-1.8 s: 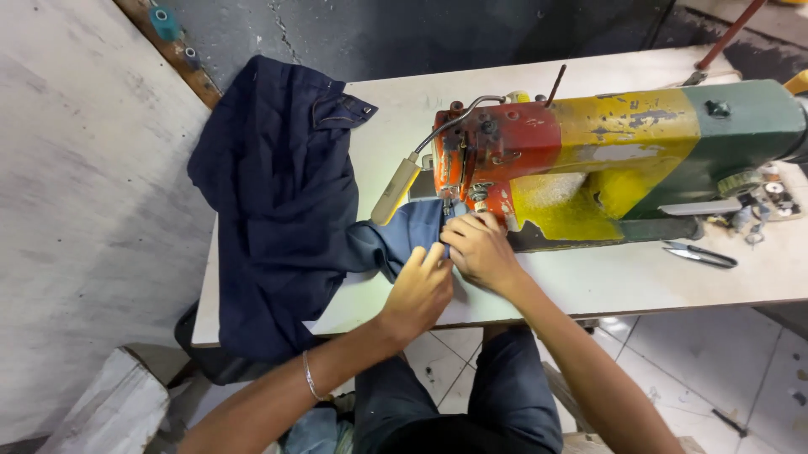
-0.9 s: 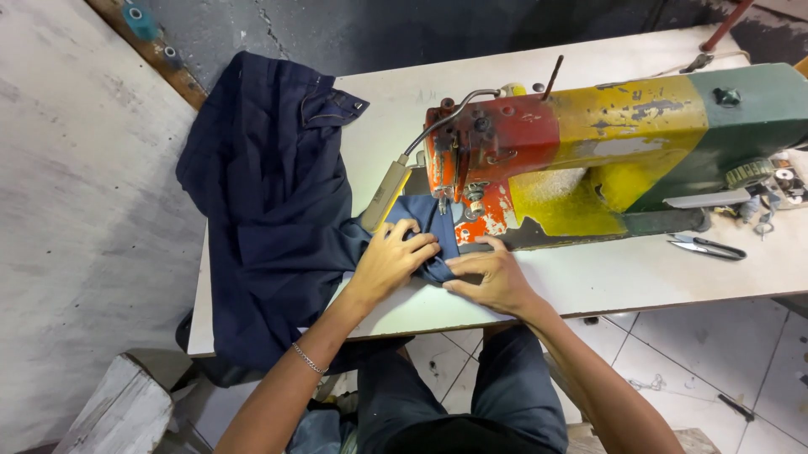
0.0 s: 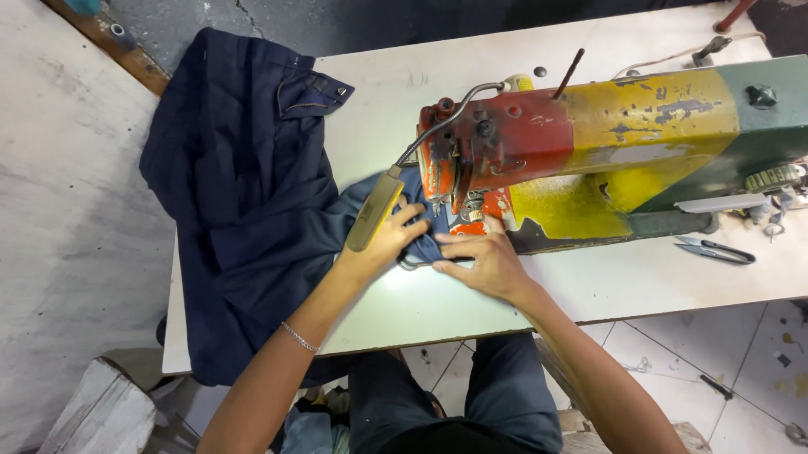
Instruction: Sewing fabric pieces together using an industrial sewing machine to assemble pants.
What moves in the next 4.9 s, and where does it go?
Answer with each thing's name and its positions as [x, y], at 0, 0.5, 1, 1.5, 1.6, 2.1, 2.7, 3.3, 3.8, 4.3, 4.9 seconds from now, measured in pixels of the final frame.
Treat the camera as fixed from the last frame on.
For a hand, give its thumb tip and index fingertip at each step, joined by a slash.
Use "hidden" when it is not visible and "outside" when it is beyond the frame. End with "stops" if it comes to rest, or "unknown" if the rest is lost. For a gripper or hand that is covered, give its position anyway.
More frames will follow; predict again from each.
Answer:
navy blue pants: [252, 208] [250, 225] [244, 226] [248, 218] [247, 218] [244, 226] [243, 224] [244, 222] [244, 224] [245, 216] [241, 222]
left hand: [417, 227]/[428, 227] [432, 312]/[431, 270] [443, 318]/[434, 264] [434, 281]/[424, 233] [435, 280]/[422, 227] [444, 309]/[438, 244] [442, 305]/[441, 238] [443, 294]/[440, 228] [442, 292]/[440, 226] [434, 303]/[441, 234] [433, 294]/[439, 231]
right hand: [438, 265]/[439, 261] [438, 264]/[436, 256] [441, 299]/[443, 295] [435, 267]/[438, 264] [436, 262]/[438, 259] [441, 288]/[442, 283] [626, 223]/[681, 202] [627, 230]/[701, 202] [629, 233]/[698, 209] [625, 227]/[684, 208] [626, 229]/[685, 209]

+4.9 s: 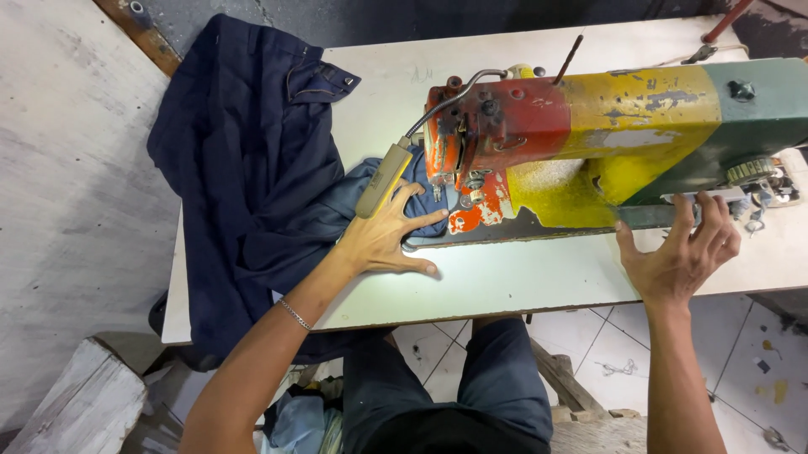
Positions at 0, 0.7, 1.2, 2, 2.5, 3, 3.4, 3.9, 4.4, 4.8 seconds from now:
navy blue pants: [256, 195] [256, 202] [259, 197] [251, 213] [252, 215] [254, 218] [252, 227] [243, 193] [254, 225] [256, 207]
black thread snips: [726, 247] [726, 247] [726, 247] [651, 287] [462, 269] [461, 276] [475, 282] [466, 263] [470, 290] [504, 268]
left hand: [439, 273]/[445, 214] [440, 276]/[445, 216] [442, 289]/[448, 224] [431, 259]/[431, 224] [435, 271]/[436, 236] [438, 268]/[436, 238] [440, 266]/[440, 244] [431, 266]/[428, 236] [438, 262]/[434, 260] [439, 262]/[433, 263]
right hand: [623, 215]/[678, 197] [709, 204]/[710, 191] unknown

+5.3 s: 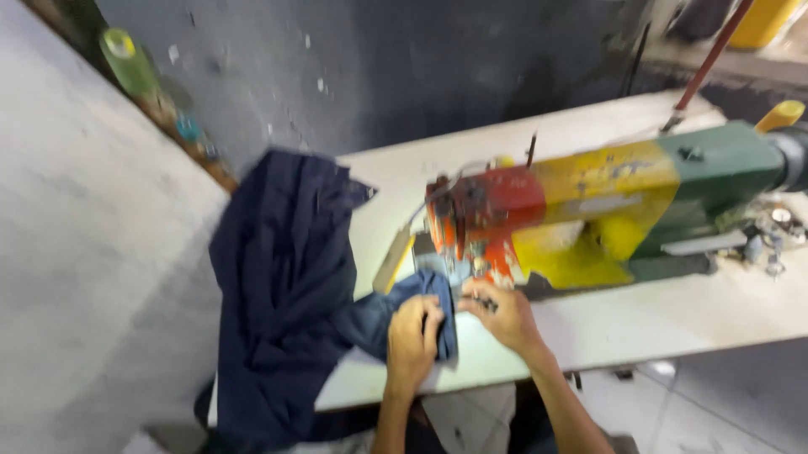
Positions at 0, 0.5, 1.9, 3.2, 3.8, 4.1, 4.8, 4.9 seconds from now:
black thread snips: [481, 301] [459, 309] [464, 304] [456, 299] [452, 304] [469, 304] [457, 307] [457, 308]
left hand: [435, 312]/[438, 317] [437, 306]/[432, 319] [447, 303]/[424, 279] [432, 306]/[421, 292] [430, 309]/[421, 295] [427, 307]/[422, 296] [414, 304]/[421, 310] [415, 304]/[422, 310]
right hand: [460, 303]/[467, 294] [451, 315]/[458, 306] [448, 299]/[448, 297] [445, 291]/[445, 298] [436, 307]/[443, 302] [451, 300]/[451, 300] [441, 309]/[447, 300] [440, 311]/[445, 301]

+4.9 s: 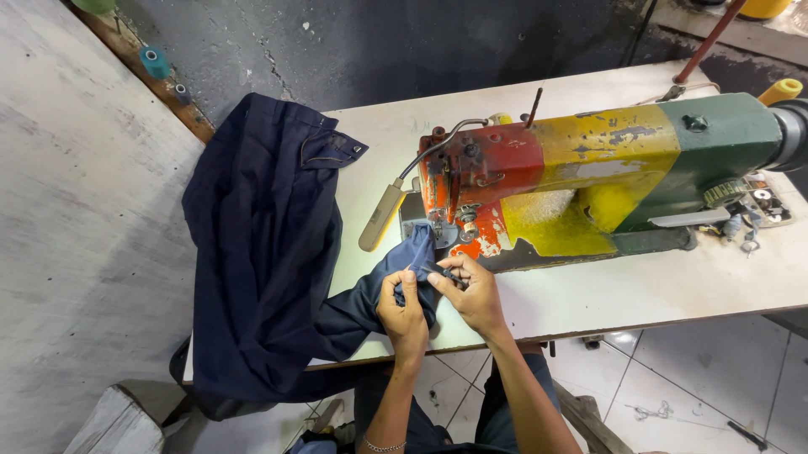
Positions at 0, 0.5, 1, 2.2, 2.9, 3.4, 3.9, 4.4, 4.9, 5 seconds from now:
navy blue pants: [268, 255] [266, 257] [264, 260] [271, 235] [334, 226] [332, 249] [308, 258] [308, 246] [302, 245] [301, 243]
black thread snips: [449, 275] [444, 270] [447, 272] [552, 248] stops
left hand: [406, 270]/[413, 276] [401, 272]/[410, 277] [400, 274]/[409, 278] [307, 290]/[261, 218] [359, 216]/[324, 165] [440, 346]/[435, 339] [246, 299]/[241, 276] [446, 311]/[452, 281] [452, 301]/[435, 261] [446, 301]/[432, 262]
right hand: [431, 278]/[436, 268] [432, 267]/[436, 263] [433, 267]/[437, 262] [286, 423]/[304, 367] [477, 401]/[476, 392] [472, 417]/[471, 417] [534, 368]/[531, 362] [473, 259]/[478, 245] [450, 237]/[459, 222] [445, 238]/[449, 235]

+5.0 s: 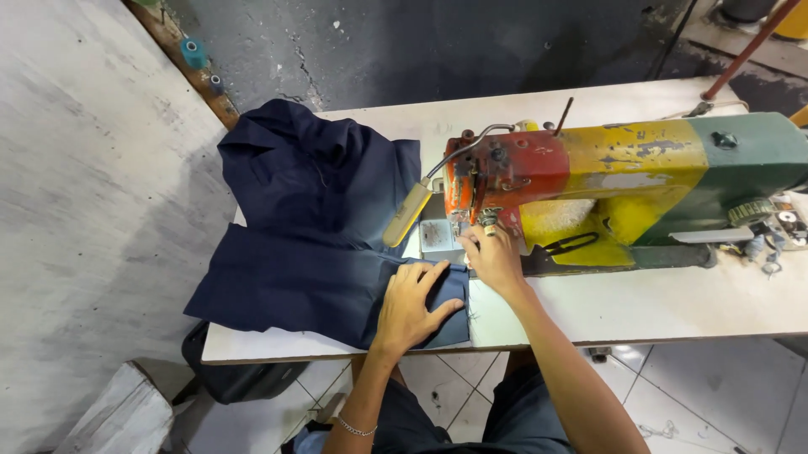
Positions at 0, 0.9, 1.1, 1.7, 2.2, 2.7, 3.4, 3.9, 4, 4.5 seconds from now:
navy blue pants: [322, 235] [320, 235] [323, 241] [317, 256] [332, 250] [326, 246] stops
black thread snips: [568, 243] [568, 243] [568, 243] [568, 243] [568, 243] [568, 243] [567, 246] [543, 307] [532, 309] [588, 280]
left hand: [460, 301]/[447, 262] [449, 290]/[434, 296] [446, 279]/[436, 290] [519, 377]/[501, 369] [401, 268]/[404, 252] [467, 318]/[460, 258] [481, 336]/[452, 261] [481, 326]/[449, 258] stops
right hand: [460, 240]/[465, 237] [483, 231]/[489, 231] [481, 268]/[471, 271] [449, 288]/[442, 281] [470, 279]/[454, 269] [475, 277]/[466, 267] [565, 257]/[567, 240] [538, 317]/[545, 305] [524, 318]/[535, 310] [585, 290]/[593, 282]

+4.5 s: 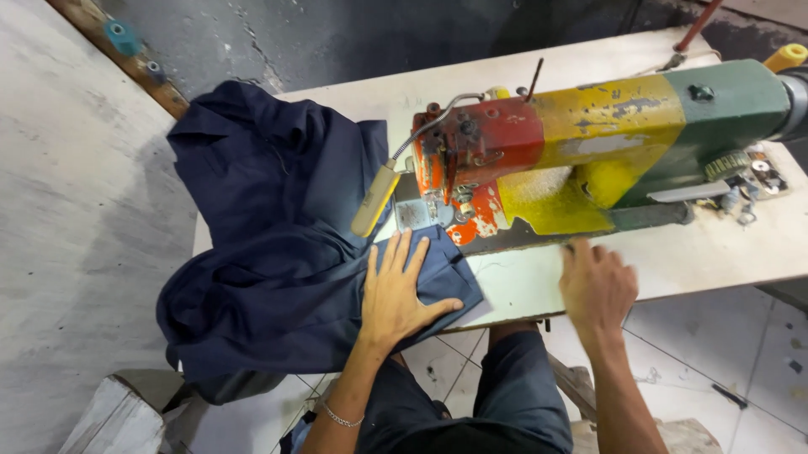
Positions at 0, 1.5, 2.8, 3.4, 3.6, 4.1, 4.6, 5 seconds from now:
black thread snips: [568, 250] [625, 217] stops
left hand: [464, 308]/[427, 240] [428, 275]/[430, 249] [428, 258]/[418, 248] [425, 258]/[426, 219] [425, 260]/[431, 223] [415, 256]/[420, 220] [415, 254]/[419, 235] [406, 261]/[410, 245]
right hand: [567, 258]/[575, 249] [426, 306]/[437, 271] [449, 310]/[460, 304] [443, 276]/[459, 279] [443, 280]/[455, 277] [449, 289]/[450, 279] [447, 296]/[437, 284] [448, 299]/[436, 287]

